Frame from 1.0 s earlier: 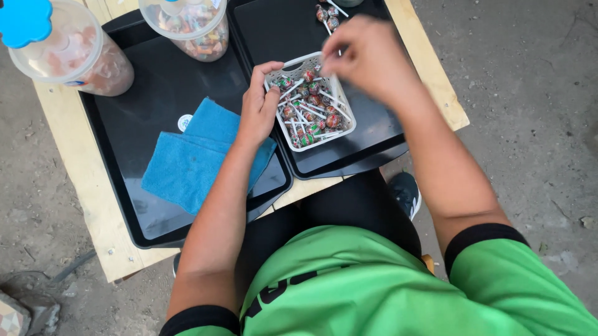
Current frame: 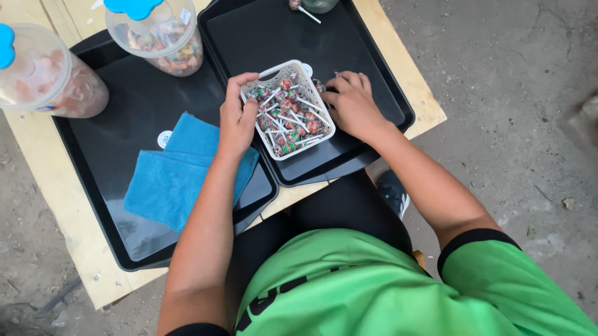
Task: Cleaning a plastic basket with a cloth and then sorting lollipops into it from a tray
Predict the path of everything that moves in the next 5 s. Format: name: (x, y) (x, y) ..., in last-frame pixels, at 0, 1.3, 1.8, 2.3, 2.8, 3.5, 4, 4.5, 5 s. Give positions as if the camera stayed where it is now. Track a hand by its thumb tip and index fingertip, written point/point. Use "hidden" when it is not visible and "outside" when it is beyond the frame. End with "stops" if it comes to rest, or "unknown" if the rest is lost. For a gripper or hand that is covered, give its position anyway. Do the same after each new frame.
white plastic basket: (288, 109) (281, 109) (287, 111) (287, 111) (287, 117) (292, 115) (289, 118) (290, 60) (252, 27)
single wrapped lollipop: (301, 8) (301, 8) (318, 48) (329, 75) (329, 85) (328, 103) hidden hidden hidden
left hand: (249, 101)/(255, 77) (249, 101)/(255, 76) (251, 101)/(257, 81) (251, 102)/(256, 81) (240, 99)/(249, 88) (244, 89)/(258, 89) (245, 90)/(245, 103) (251, 95)/(248, 109) (248, 110)/(223, 81)
right hand: (330, 110)/(322, 99) (296, 124)/(279, 123) (293, 28)/(278, 10) (319, 47)/(312, 34) (323, 53)/(310, 49) (320, 87)/(308, 77) (313, 132)/(315, 137) (323, 89)/(319, 73) (261, 40)/(283, 21)

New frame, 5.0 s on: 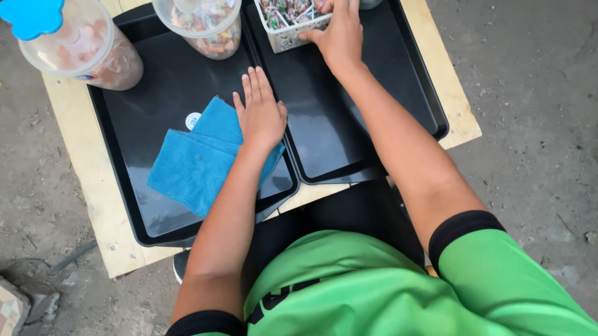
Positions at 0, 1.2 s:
clear jar of mixed candies with blue cap: (204, 22) (209, 38)
left hand: (279, 102)/(258, 70) (194, 87)/(195, 85)
right hand: (301, 33)/(328, 16) (196, 65)/(243, 10)

